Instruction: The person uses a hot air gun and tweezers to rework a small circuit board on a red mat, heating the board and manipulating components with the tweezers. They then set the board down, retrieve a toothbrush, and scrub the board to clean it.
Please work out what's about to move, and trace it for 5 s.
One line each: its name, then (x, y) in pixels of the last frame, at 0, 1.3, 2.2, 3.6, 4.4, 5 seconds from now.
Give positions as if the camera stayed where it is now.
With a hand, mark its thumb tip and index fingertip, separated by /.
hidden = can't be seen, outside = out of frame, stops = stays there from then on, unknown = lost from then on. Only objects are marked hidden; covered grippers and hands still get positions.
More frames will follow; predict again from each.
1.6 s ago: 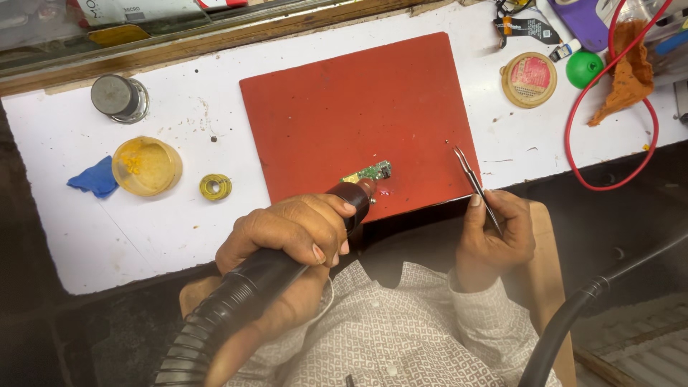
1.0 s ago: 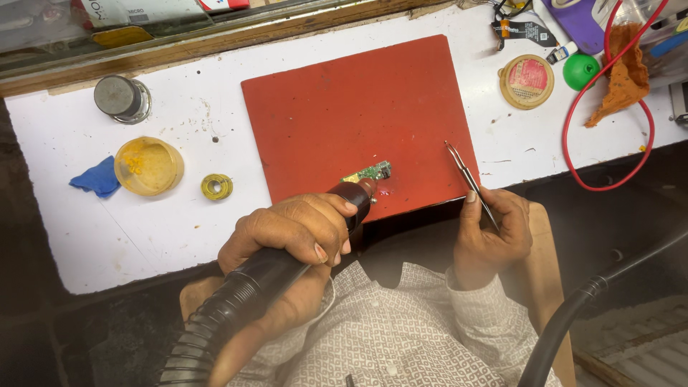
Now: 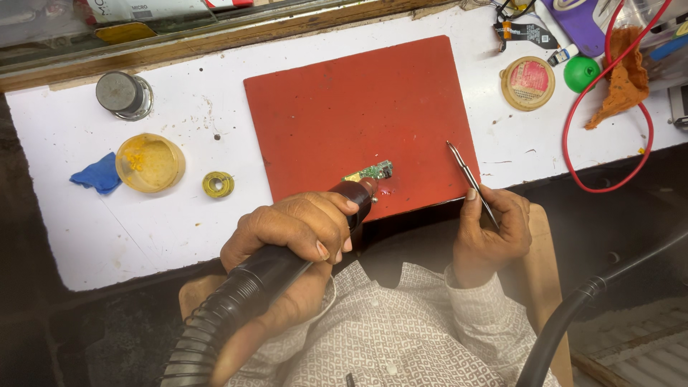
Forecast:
black hot air gun with hose: (298, 245) (299, 245) (301, 243) (311, 257) stops
metal tweezers: (473, 184) (474, 184) (417, 215) (423, 220) stops
left hand: (188, 302)/(310, 257) (194, 342)/(310, 258) (240, 313)/(320, 246) (302, 288)/(336, 265) (295, 298)/(339, 262) (299, 293)/(339, 262)
right hand: (472, 190)/(480, 189) (475, 190)/(481, 190) (419, 219)/(425, 219) (419, 226)/(428, 228) stops

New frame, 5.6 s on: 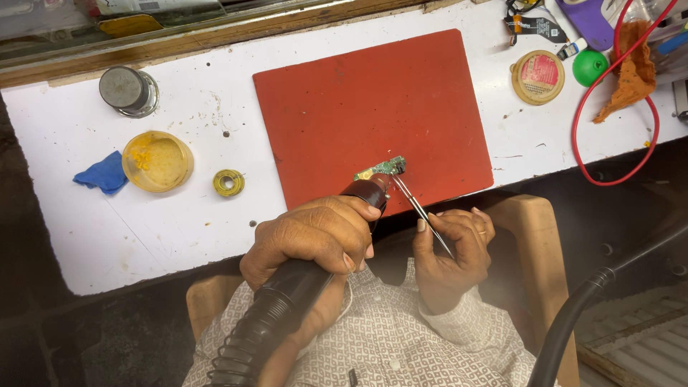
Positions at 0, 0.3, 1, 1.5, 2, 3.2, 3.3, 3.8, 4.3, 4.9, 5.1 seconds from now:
left hand: (297, 302)/(341, 260) (296, 300)/(341, 258) (284, 317)/(338, 257) (293, 304)/(341, 258) (292, 300)/(338, 260) (295, 296)/(338, 260) (290, 302)/(340, 259) (286, 308)/(339, 260) (288, 303)/(340, 256) (306, 285)/(338, 260) (301, 294)/(341, 257)

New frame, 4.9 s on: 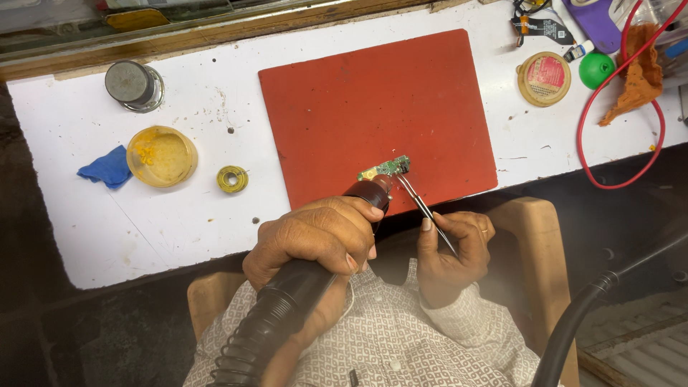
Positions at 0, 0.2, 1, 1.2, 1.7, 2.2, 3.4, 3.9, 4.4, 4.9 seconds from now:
left hand: (312, 285)/(343, 260) (307, 295)/(345, 257) (292, 307)/(344, 261) (300, 305)/(347, 259) (312, 290)/(346, 261) (325, 278)/(347, 261) (314, 284)/(350, 261) (294, 306)/(346, 261) (310, 290)/(349, 262) (305, 292)/(349, 261)

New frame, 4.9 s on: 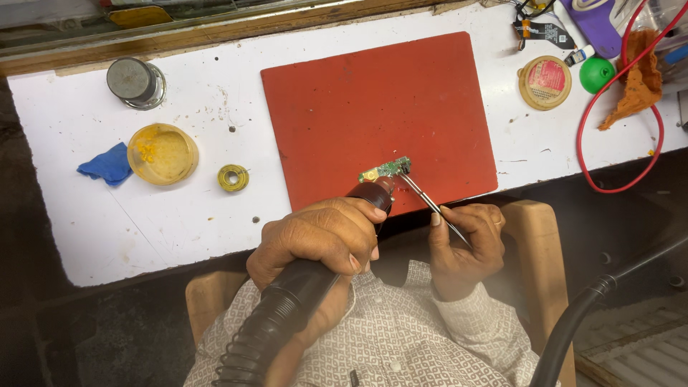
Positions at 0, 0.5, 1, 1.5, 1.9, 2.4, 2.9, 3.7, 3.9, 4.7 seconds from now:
black hot air gun with hose: (320, 256) (322, 253) (328, 219) (328, 217) (329, 219) (328, 222) (328, 224) stops
metal tweezers: (434, 207) (438, 206) (428, 207) (419, 207) stops
left hand: (306, 292)/(349, 261) (358, 250)/(352, 253) (350, 205)/(361, 221) (379, 205)/(374, 215) (369, 222)/(371, 220) (369, 199)/(365, 229) (373, 197)/(366, 228) (371, 202)/(366, 231) (370, 206)/(366, 233) (377, 202)/(368, 235)
right hand: (434, 211)/(442, 211) (438, 211)/(447, 210) (425, 211)/(433, 211) (415, 208)/(422, 208) (414, 208)/(421, 209) (419, 210)/(426, 210) (413, 213)/(422, 213) stops

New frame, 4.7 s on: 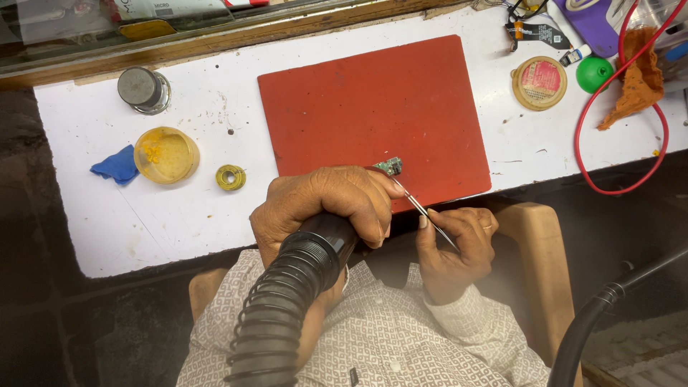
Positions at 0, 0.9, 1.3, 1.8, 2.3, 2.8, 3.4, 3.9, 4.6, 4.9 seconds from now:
black hot air gun with hose: (329, 229) (328, 229) (328, 230) (329, 230) (317, 234) stops
left hand: (373, 203)/(367, 236) (367, 201)/(369, 233) (365, 207)/(366, 235) (367, 209)/(366, 236) (356, 217)/(350, 238) (357, 230)/(349, 242) (354, 220)/(350, 244) (352, 221)/(350, 236) (360, 223)/(352, 244) (356, 222)/(353, 236)
right hand: (419, 214)/(428, 214) (419, 215)/(428, 214) (420, 214)/(429, 214) (429, 215)/(437, 215) (425, 204)/(434, 203) stops

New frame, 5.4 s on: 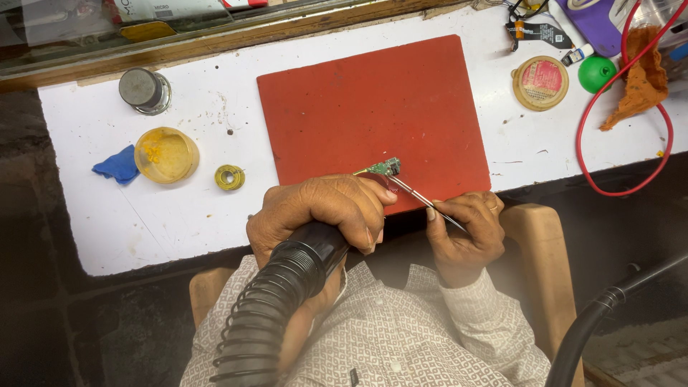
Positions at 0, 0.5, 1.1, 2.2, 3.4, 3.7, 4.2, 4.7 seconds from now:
black hot air gun with hose: (323, 233) (322, 233) (321, 234) (322, 234) (323, 234) (322, 235) (312, 267) (329, 299)
metal tweezers: (428, 203) (432, 204) (430, 205) (430, 205) (431, 204) (431, 204) (451, 216) (457, 255)
left hand: (360, 214)/(358, 233) (352, 218)/(356, 234) (349, 218)/(354, 236) (352, 215)/(357, 237) (348, 217)/(356, 235) (344, 221)/(356, 240) (308, 289)/(341, 291) (316, 291)/(326, 309)
right hand: (428, 205)/(436, 205) (431, 207)/(440, 206) (429, 205)/(436, 206) (429, 206)/(437, 205) (429, 205)/(437, 205) (431, 205)/(438, 204) (455, 221)/(462, 216) (465, 261)/(473, 246)

